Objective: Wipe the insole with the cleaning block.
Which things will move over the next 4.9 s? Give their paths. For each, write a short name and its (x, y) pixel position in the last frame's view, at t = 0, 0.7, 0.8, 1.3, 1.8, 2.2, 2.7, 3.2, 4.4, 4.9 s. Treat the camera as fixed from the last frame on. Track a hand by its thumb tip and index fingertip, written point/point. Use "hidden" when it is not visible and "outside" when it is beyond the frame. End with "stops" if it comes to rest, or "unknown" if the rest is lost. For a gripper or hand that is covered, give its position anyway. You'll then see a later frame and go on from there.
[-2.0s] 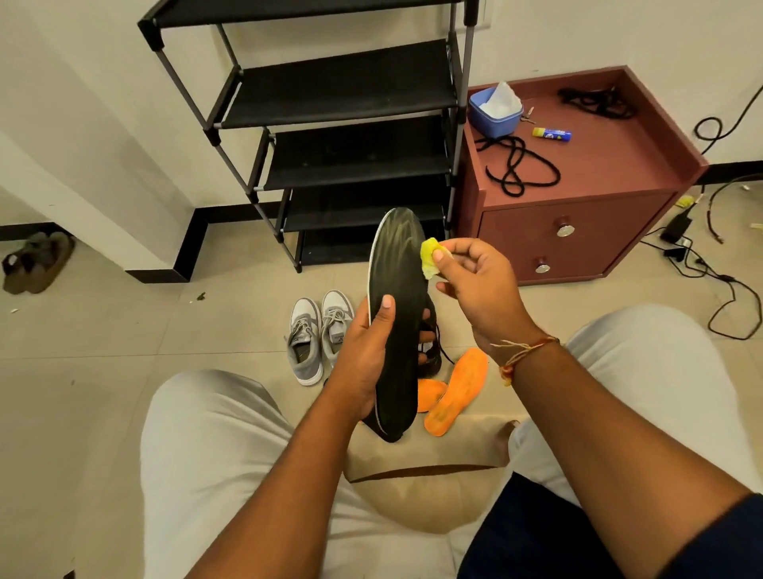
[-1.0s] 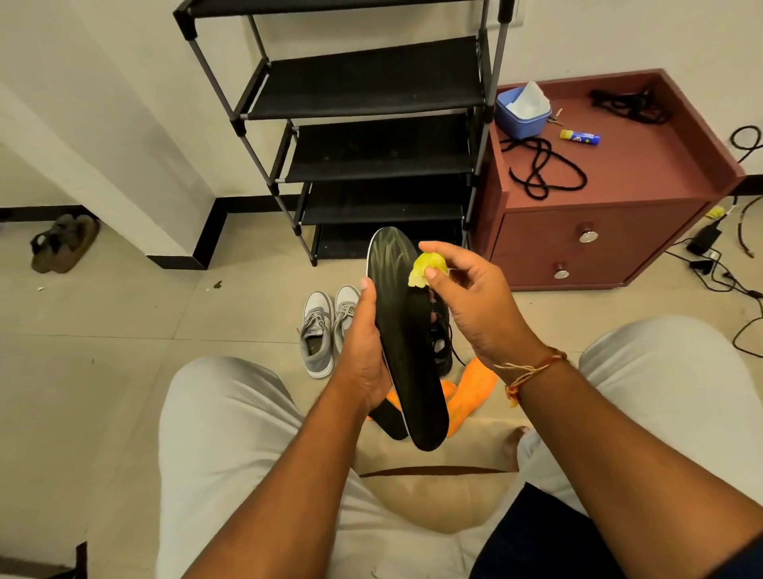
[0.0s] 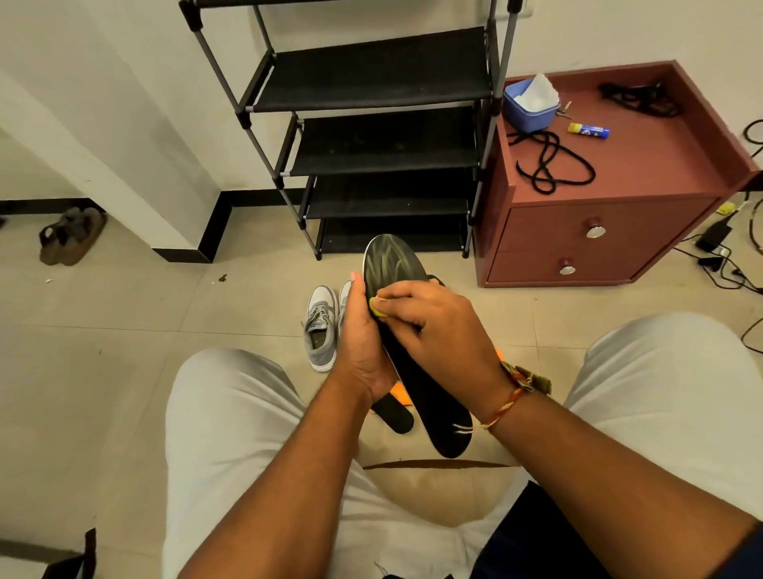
black insole: (411, 356) (423, 353) (425, 356) (423, 357) (419, 357) (418, 354) (419, 349) (415, 350) (415, 347) (382, 319)
yellow cleaning block: (377, 307) (429, 253) (431, 255) (411, 264) (390, 281) (388, 279) (408, 266) (420, 263) (420, 259) (382, 325)
left hand: (357, 273)/(418, 282) (379, 277)/(448, 291) (382, 277)/(449, 294) (388, 282)/(446, 296) (385, 283)/(434, 286) (381, 281)/(435, 284) (368, 274)/(433, 278) (368, 272)/(431, 283) (362, 272)/(439, 284) (316, 265)/(388, 262)
right hand: (387, 311)/(375, 297) (440, 256)/(435, 247) (440, 258)/(436, 249) (421, 269)/(416, 259) (406, 283)/(397, 275) (403, 281)/(395, 272) (418, 269)/(412, 262) (435, 265)/(425, 258) (435, 263)/(427, 258) (391, 323)/(382, 320)

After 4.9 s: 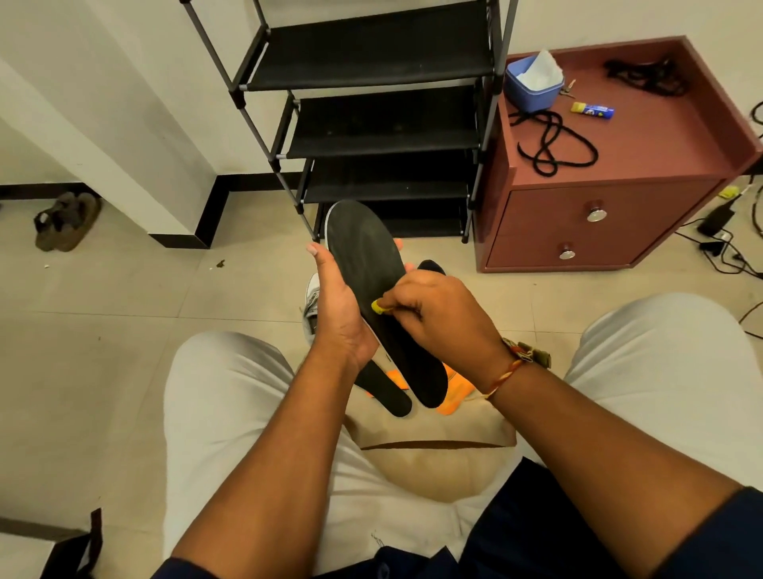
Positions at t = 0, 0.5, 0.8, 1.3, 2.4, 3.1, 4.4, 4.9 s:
black insole: (379, 301) (377, 297) (359, 291) (392, 253) (365, 247) (423, 266) (439, 279) (405, 316)
yellow cleaning block: (379, 307) (382, 297) (390, 307) (410, 268) (372, 316) (446, 236) (470, 225) (402, 279)
left hand: (312, 246)/(386, 243) (300, 252)/(379, 242) (264, 261)/(330, 239) (363, 266)/(431, 266) (337, 262)/(403, 269) (380, 266)/(440, 293) (410, 272)/(453, 294) (375, 256)/(389, 241)
right hand: (388, 305)/(380, 302) (390, 297)/(382, 292) (389, 312)/(382, 302) (409, 269)/(409, 257) (381, 314)/(366, 314) (456, 238)/(452, 234) (467, 218)/(469, 213) (404, 274)/(399, 272)

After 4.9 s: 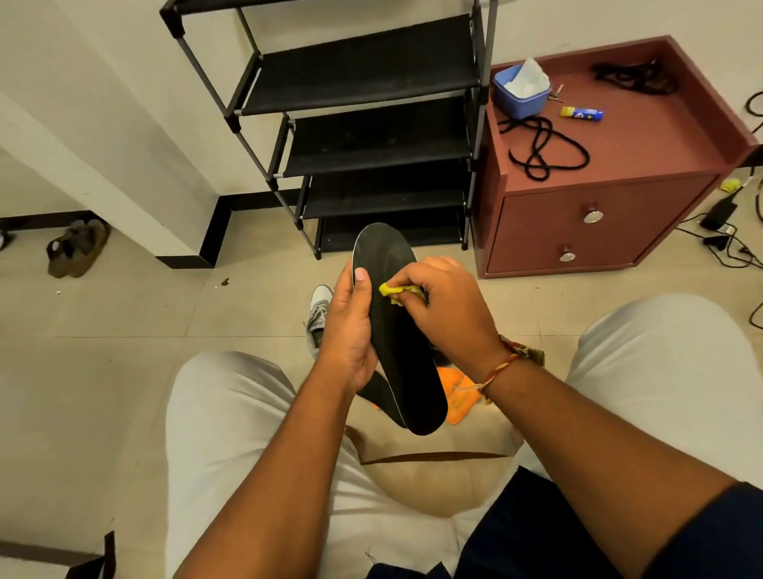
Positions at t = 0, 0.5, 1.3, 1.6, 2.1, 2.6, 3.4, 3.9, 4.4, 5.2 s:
black insole: (398, 328) (427, 344) (431, 339) (401, 299) (423, 324) (389, 302) (366, 294) (400, 265) (351, 254) (421, 276)
yellow cleaning block: (393, 293) (403, 254) (408, 246) (365, 301) (411, 261) (371, 306) (402, 306) (410, 283) (365, 321) (436, 242)
left hand: (365, 272)/(379, 255) (407, 288)/(420, 266) (408, 289)/(417, 262) (343, 265)/(382, 248) (378, 276)/(392, 258) (348, 266)/(364, 248) (306, 269)/(321, 257) (370, 282)/(424, 283) (327, 271)/(391, 278) (381, 282)/(438, 298)
right hand: (395, 288)/(390, 286) (413, 254)/(409, 247) (415, 250)/(413, 246) (375, 299)/(366, 300) (420, 258)/(416, 255) (382, 304)/(374, 303) (400, 302)/(396, 299) (408, 274)/(408, 269) (372, 322)/(360, 314) (442, 244)/(439, 240)

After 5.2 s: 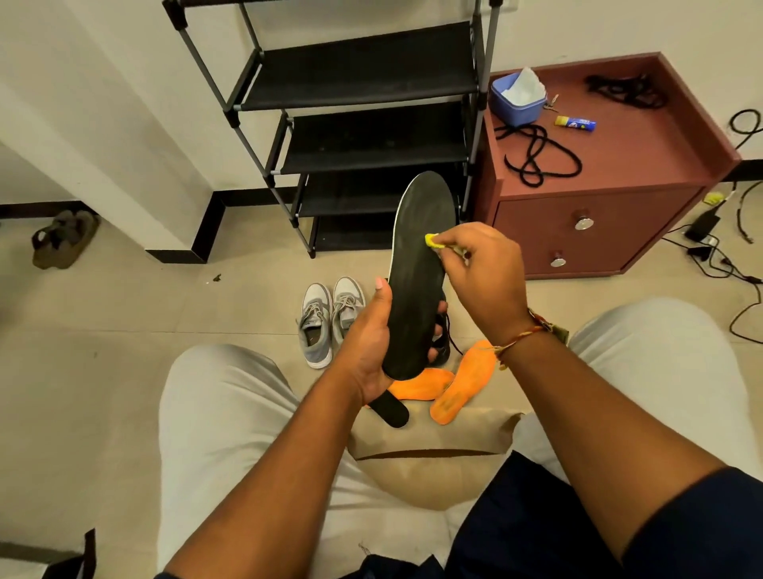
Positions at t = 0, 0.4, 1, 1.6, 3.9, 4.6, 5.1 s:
black insole: (418, 275) (352, 250) (429, 286) (405, 255) (342, 408) (356, 415) (356, 415)
yellow cleaning block: (434, 241) (363, 328) (449, 234) (396, 271) (428, 397) hidden hidden
orange insole: (421, 384) (421, 384) (421, 384) (421, 384) (421, 384) (418, 389) (416, 366)
left hand: (379, 279)/(434, 296) (321, 267)/(375, 272) (401, 282)/(438, 303) (372, 266)/(413, 282) (350, 413)/(338, 416) (408, 407)/(392, 393) (410, 386)/(394, 374)
right hand: (440, 243)/(437, 240) (371, 329)/(361, 324) (451, 233)/(448, 228) (408, 274)/(403, 270) (426, 387)/(426, 390) (436, 380)/(448, 371) (432, 355)/(438, 354)

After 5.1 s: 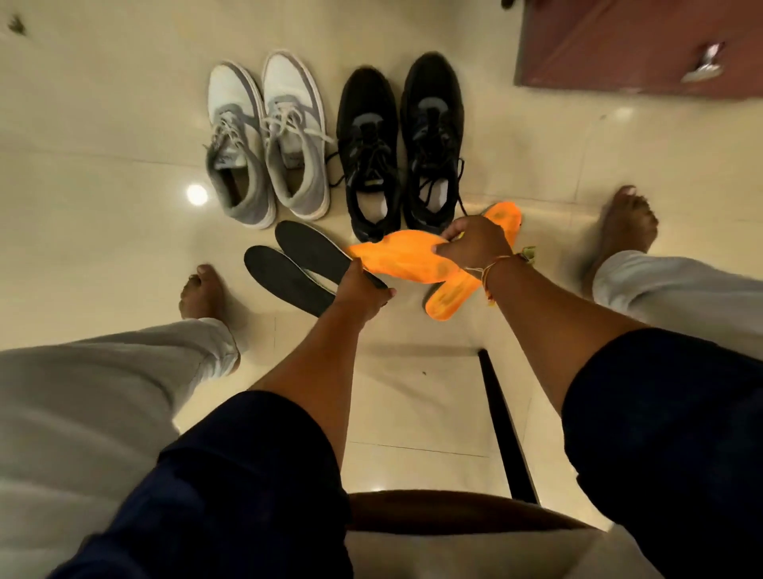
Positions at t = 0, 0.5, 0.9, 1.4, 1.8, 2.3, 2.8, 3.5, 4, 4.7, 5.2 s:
orange insole: (405, 257) (462, 275) (610, 326) (562, 349) (263, 263) (264, 246) (334, 237) hidden (226, 206) (550, 288) hidden
left hand: (394, 290)/(371, 261) (402, 356)/(351, 265) (395, 478)/(334, 413) outside/(350, 497) (284, 553)/(297, 456) outside/(296, 417) outside/(407, 446) unknown
right hand: (434, 246)/(442, 241) (521, 285)/(536, 265) unknown

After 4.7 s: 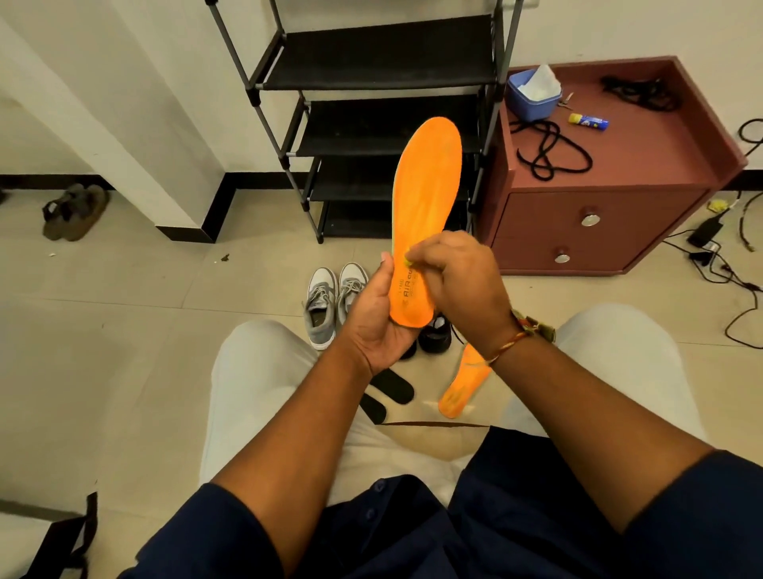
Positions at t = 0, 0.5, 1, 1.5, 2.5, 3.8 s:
yellow cleaning block: (409, 260) (405, 270) (376, 297) (421, 243) (429, 239) (377, 282)
orange insole: (422, 220) (417, 208) (366, 215) (428, 223) (436, 226) (394, 255)
left hand: (383, 258)/(428, 262) (376, 258)/(423, 261) (343, 246)/(386, 248) (389, 258)/(435, 264) (396, 259)/(422, 262) (352, 253)/(416, 260)
right hand: (418, 261)/(412, 259) (413, 287)/(409, 274) (393, 306)/(377, 300) (422, 250)/(420, 244) (438, 241)/(434, 236) (388, 283)/(380, 279)

